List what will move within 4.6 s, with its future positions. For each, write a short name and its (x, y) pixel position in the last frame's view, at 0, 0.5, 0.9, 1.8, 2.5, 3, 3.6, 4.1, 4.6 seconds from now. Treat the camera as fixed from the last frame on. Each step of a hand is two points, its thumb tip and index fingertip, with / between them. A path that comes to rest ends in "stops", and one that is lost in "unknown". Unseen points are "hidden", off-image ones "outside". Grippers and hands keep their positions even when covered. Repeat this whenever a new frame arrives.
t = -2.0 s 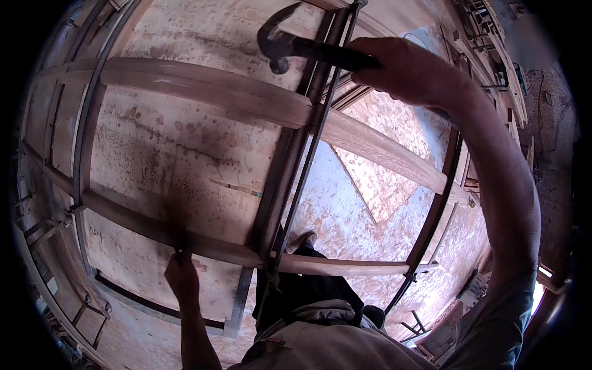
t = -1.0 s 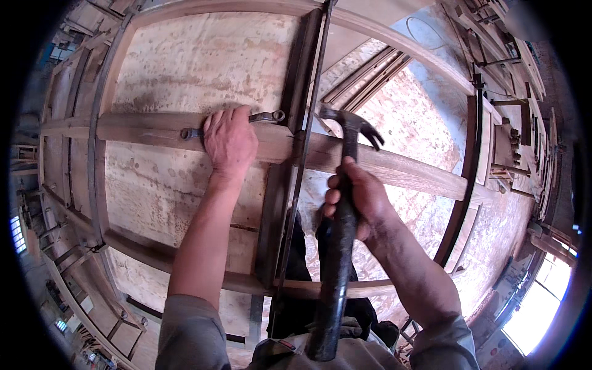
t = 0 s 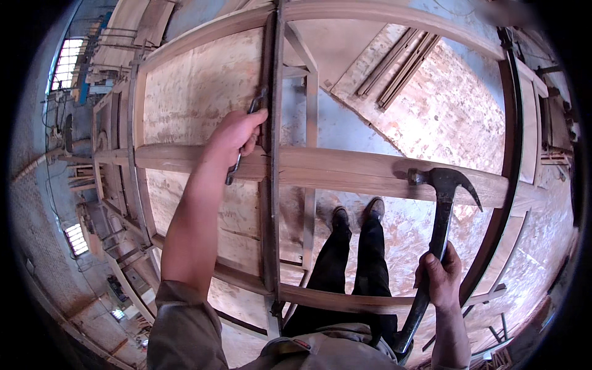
claw hammer with black handle: (438, 239) (436, 243) (436, 238) (441, 239) (436, 243) (423, 245) (419, 242) (427, 292) (408, 336)
metal ring wrench: (244, 139) (242, 141) (247, 143) (240, 157) (242, 162) (231, 158) (232, 151) (230, 148) (229, 166)
left hand: (264, 111)/(265, 126) (269, 128)/(265, 133) (266, 130)/(262, 139) (260, 158)/(266, 142) (265, 170)/(270, 150) (254, 166)/(256, 138) (231, 152)/(232, 135) (232, 150)/(233, 132) (233, 167)/(227, 155)
right hand: (429, 253)/(431, 254) (426, 260)/(428, 258) (430, 254)/(429, 254) (432, 245)/(430, 250) (423, 245)/(421, 256) (411, 244)/(408, 259) (410, 246)/(408, 250) (422, 315)/(430, 303) (403, 353)/(409, 346)

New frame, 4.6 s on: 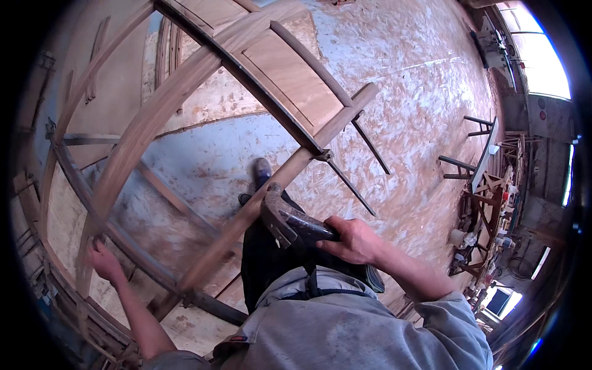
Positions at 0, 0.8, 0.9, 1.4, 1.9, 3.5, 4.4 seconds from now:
claw hammer with black handle: (305, 227) (372, 209) (385, 198) (386, 144) (380, 140) (377, 126) (412, 236)
metal ring wrench: (98, 242) (264, 182) (269, 180) (268, 181) (272, 179) (268, 179) (260, 207)
left hand: (99, 241)/(94, 238) (288, 183)/(281, 158) (288, 182)/(281, 158) (290, 187)/(281, 157) (294, 185)/(285, 157) (296, 183)/(279, 156) (276, 187)/(265, 178)
right hand: (323, 244)/(328, 232) (390, 215)/(389, 206) (397, 200)/(396, 192) (399, 124)/(394, 132) (386, 115)/(381, 124) (381, 105)/(377, 116) (413, 236)/(414, 243)

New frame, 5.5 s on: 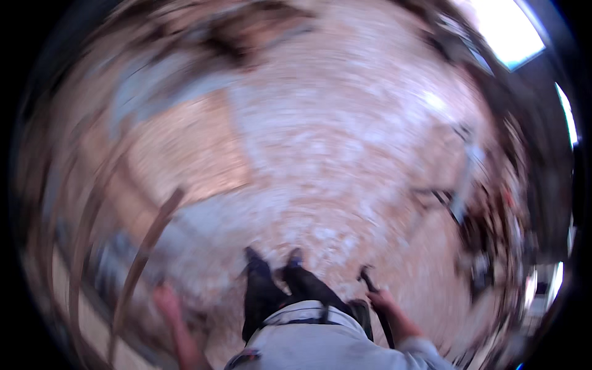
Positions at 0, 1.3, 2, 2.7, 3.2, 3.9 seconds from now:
claw hammer with black handle: (376, 298) (435, 261) (455, 206) (462, 181) hidden hidden
metal ring wrench: hidden (317, 188) (357, 168) (388, 152) (375, 104) (308, 15)
left hand: (169, 281)/(166, 280) (318, 195)/(316, 199) (376, 161)/(368, 160) (389, 149)/(380, 154) (381, 111)/(380, 113) (309, 15)/(310, 17)
right hand: (369, 297)/(372, 302) (434, 260)/(429, 266) (450, 215)/(448, 221) (448, 205)/(446, 208) (446, 155)/(443, 158) (418, 79)/(416, 83)

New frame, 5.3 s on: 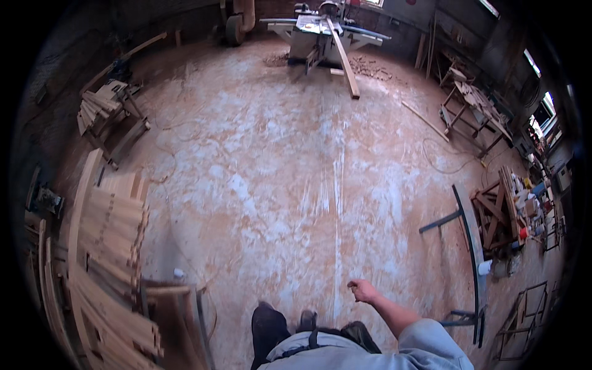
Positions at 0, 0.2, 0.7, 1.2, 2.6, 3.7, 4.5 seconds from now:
metal ring wrench: hidden hidden (228, 133) (278, 66) (309, 18) hidden hidden
yellow tape measure: hidden hidden (307, 25) (307, 25) (300, 24) (305, 104) (361, 237)
left hand: (224, 339)/(226, 340) (225, 320)/(228, 322) (232, 138)/(228, 137) (280, 70)/(278, 70) (302, 18)/(306, 22) (301, 98)/(301, 108) (369, 256)/(363, 257)
right hand: (354, 288)/(350, 286) (356, 250)/(355, 253) (340, 230)/(341, 230) (331, 154)/(328, 159) (300, 97)/(296, 99) (292, 101)/(294, 109) (335, 265)/(333, 267)

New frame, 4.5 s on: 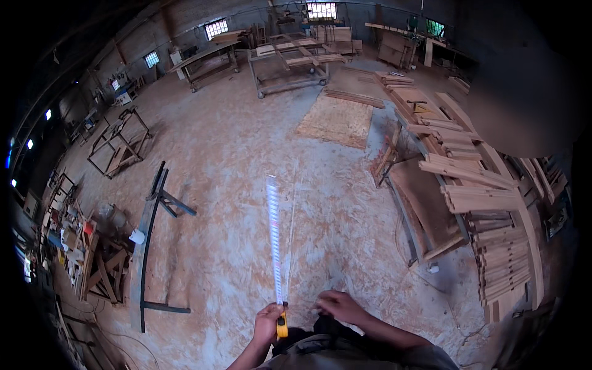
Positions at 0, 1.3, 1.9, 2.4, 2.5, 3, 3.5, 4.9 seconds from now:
yellow tape measure: (281, 326) (347, 106) (352, 73) (351, 60) (350, 58) (344, 57) (342, 57) (341, 60)
left hand: (280, 307)/(285, 307) (278, 91)/(280, 94) (295, 72)/(297, 73) stops
right hand: (319, 302)/(318, 301) (339, 106)/(342, 110) (353, 81)/(354, 82) (349, 64)/(350, 64) (347, 62)/(348, 63) (344, 62)/(345, 63) (341, 61)/(342, 62) (340, 64)/(340, 63)

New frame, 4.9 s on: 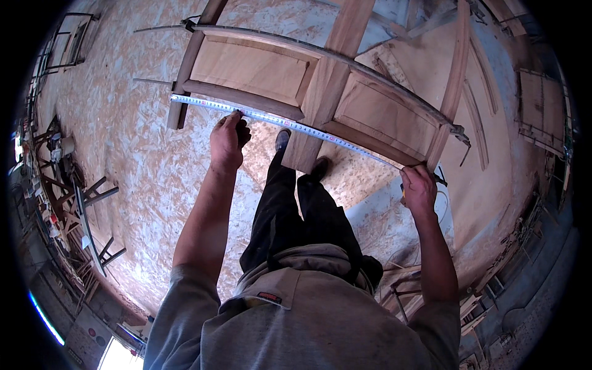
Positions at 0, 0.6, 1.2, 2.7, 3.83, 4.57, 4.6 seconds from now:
yellow tape measure: (406, 192) (405, 194) (337, 225) (265, 153) (269, 147) (289, 61) (291, 62)
left hand: (236, 113)/(241, 115) (240, 113)/(242, 117) (327, 183)/(328, 178) (288, 139)/(272, 142) (293, 139)/(283, 139) (324, 46)/(310, 47) (324, 47)/(310, 48)
right hand: (402, 174)/(406, 170) (402, 174)/(405, 170) (341, 204)/(345, 195) (426, 188)/(423, 188) (424, 188)/(418, 188) (447, 117)/(446, 126) (448, 118)/(446, 126)

